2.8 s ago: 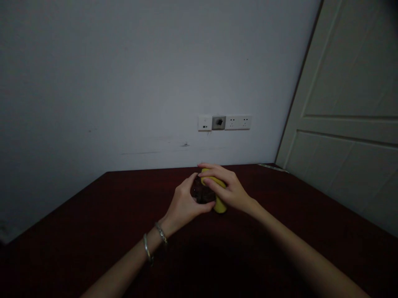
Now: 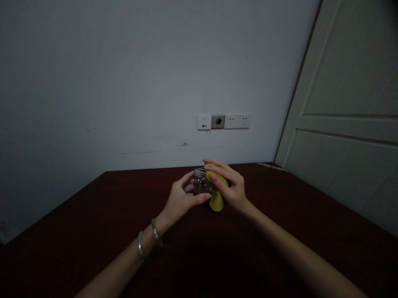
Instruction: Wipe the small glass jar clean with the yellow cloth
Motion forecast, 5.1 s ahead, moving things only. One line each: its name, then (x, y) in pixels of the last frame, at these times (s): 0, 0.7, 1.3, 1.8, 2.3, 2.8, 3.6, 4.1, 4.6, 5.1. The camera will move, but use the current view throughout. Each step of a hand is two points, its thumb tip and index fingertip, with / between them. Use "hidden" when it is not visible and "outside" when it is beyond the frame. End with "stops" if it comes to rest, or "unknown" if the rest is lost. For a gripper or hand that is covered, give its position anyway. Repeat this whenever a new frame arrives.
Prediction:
small glass jar: (201, 184) (201, 184) (196, 185) (203, 186) (199, 179) (201, 181) (200, 185) (199, 190) (205, 191) (203, 192)
yellow cloth: (216, 190) (215, 186) (211, 185) (219, 192) (212, 182) (213, 180) (213, 187) (213, 192) (220, 193) (219, 194)
left hand: (210, 195)/(202, 173) (211, 198)/(200, 172) (206, 196)/(196, 170) (212, 199)/(198, 171) (206, 186)/(198, 172) (207, 197)/(199, 172) (209, 209)/(200, 172) (210, 206)/(201, 173) (216, 211)/(204, 174) (216, 211)/(203, 174)
right hand: (212, 177)/(204, 170) (207, 186)/(197, 180) (203, 186)/(194, 180) (207, 173)/(200, 169) (200, 203)/(201, 158) (201, 192)/(202, 159) (205, 179)/(199, 162) (203, 189)/(193, 180) (207, 180)/(197, 175) (203, 179)/(195, 174)

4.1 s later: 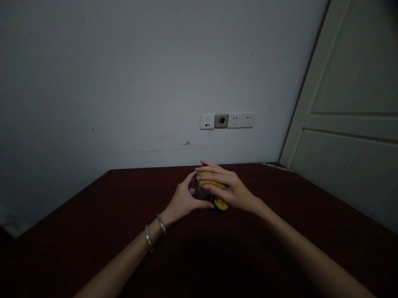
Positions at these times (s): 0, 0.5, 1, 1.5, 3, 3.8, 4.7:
yellow cloth: (216, 191) (223, 193) (222, 193) (224, 193) (221, 190) (219, 190) (219, 187)
left hand: (213, 206)/(203, 172) (219, 211)/(207, 173) (219, 210)/(206, 173) (219, 210)/(206, 172) (217, 202)/(207, 174) (217, 202)/(205, 174) (217, 198)/(209, 177)
right hand: (206, 188)/(196, 178) (211, 179)/(200, 174) (206, 179)/(198, 173) (209, 175)/(200, 170) (214, 174)/(207, 167) (208, 184)/(196, 178) (209, 177)/(203, 165)

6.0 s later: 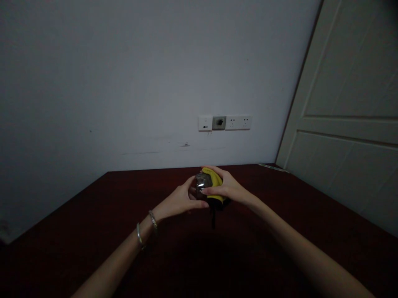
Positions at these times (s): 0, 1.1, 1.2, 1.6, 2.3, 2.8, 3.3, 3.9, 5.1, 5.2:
small glass jar: (201, 186) (201, 192) (202, 193) (198, 192) (202, 192) (203, 189) (205, 187) (209, 191) (201, 189) (201, 188)
yellow cloth: (215, 185) (214, 195) (218, 196) (207, 182) (218, 195) (217, 191) (219, 192) (226, 194) (209, 180) (216, 191)
left hand: (208, 206)/(203, 180) (210, 207)/(202, 176) (212, 210)/(203, 177) (209, 206)/(201, 179) (212, 208)/(202, 177) (213, 204)/(205, 178) (214, 208)/(206, 177) (218, 214)/(208, 177) (212, 199)/(206, 180) (213, 200)/(207, 179)
right hand: (203, 193)/(201, 168) (205, 184)/(195, 181) (208, 176)/(199, 176) (202, 193)/(189, 188) (206, 186)/(195, 181) (211, 183)/(202, 176) (215, 171)/(207, 165) (212, 171)/(205, 170) (207, 190)/(194, 184) (208, 182)/(197, 177)

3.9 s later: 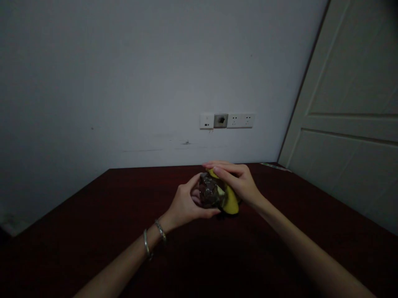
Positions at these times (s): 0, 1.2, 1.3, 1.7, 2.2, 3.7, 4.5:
small glass jar: (210, 190) (202, 188) (203, 187) (200, 183) (203, 183) (204, 181) (199, 184)
yellow cloth: (228, 195) (211, 180) (217, 191) (209, 180) (217, 189) (217, 184) (212, 190)
left hand: (219, 214)/(210, 176) (213, 199)/(207, 179) (214, 199)/(208, 178) (212, 197)/(206, 179) (212, 195)/(207, 177) (209, 206)/(200, 166) (211, 204)/(203, 175)
right hand: (214, 171)/(206, 170) (209, 189)/(196, 183) (210, 182)/(198, 176) (208, 195)/(194, 188) (214, 182)/(204, 176) (202, 187)/(205, 159) (202, 197)/(198, 167)

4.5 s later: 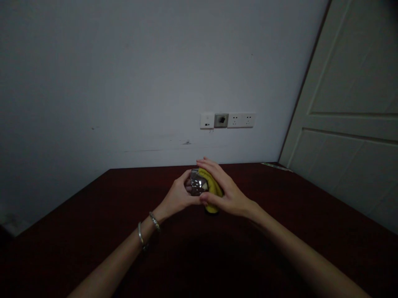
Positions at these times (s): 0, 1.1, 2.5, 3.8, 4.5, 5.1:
small glass jar: (198, 184) (204, 188) (200, 188) (198, 182) (205, 187) (198, 182)
yellow cloth: (211, 189) (220, 194) (214, 192) (213, 193) (218, 194) (209, 188)
left hand: (210, 204)/(202, 175) (216, 207)/(205, 174) (213, 199)/(206, 178) (209, 189)/(207, 177) (213, 205)/(209, 181) (204, 181)/(205, 181)
right hand: (201, 197)/(197, 166) (209, 175)/(199, 170) (202, 187)/(195, 182) (207, 176)/(201, 172) (210, 168)/(201, 167) (196, 204)/(196, 161)

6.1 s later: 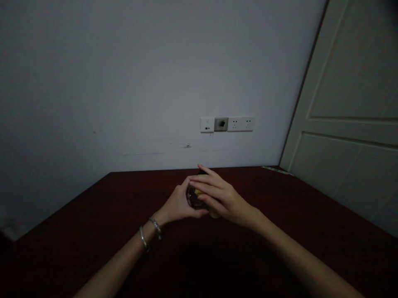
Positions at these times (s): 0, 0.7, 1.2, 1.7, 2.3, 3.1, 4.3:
small glass jar: (196, 196) (199, 200) (201, 197) (201, 197) (206, 197) (205, 191) (203, 195)
yellow cloth: (206, 195) (207, 190) (210, 188) (211, 189) (217, 199) (218, 202) (221, 204)
left hand: (207, 211)/(202, 180) (208, 217)/(205, 191) (218, 212)/(212, 190) (216, 213)/(210, 189) (219, 215)/(212, 185) (216, 203)/(210, 186) (216, 208)/(206, 186)
right hand: (202, 198)/(189, 182) (200, 197)/(189, 191) (206, 198)/(193, 192) (206, 194)/(196, 188) (211, 188)/(202, 181) (215, 182)/(206, 175) (207, 190)/(196, 188)

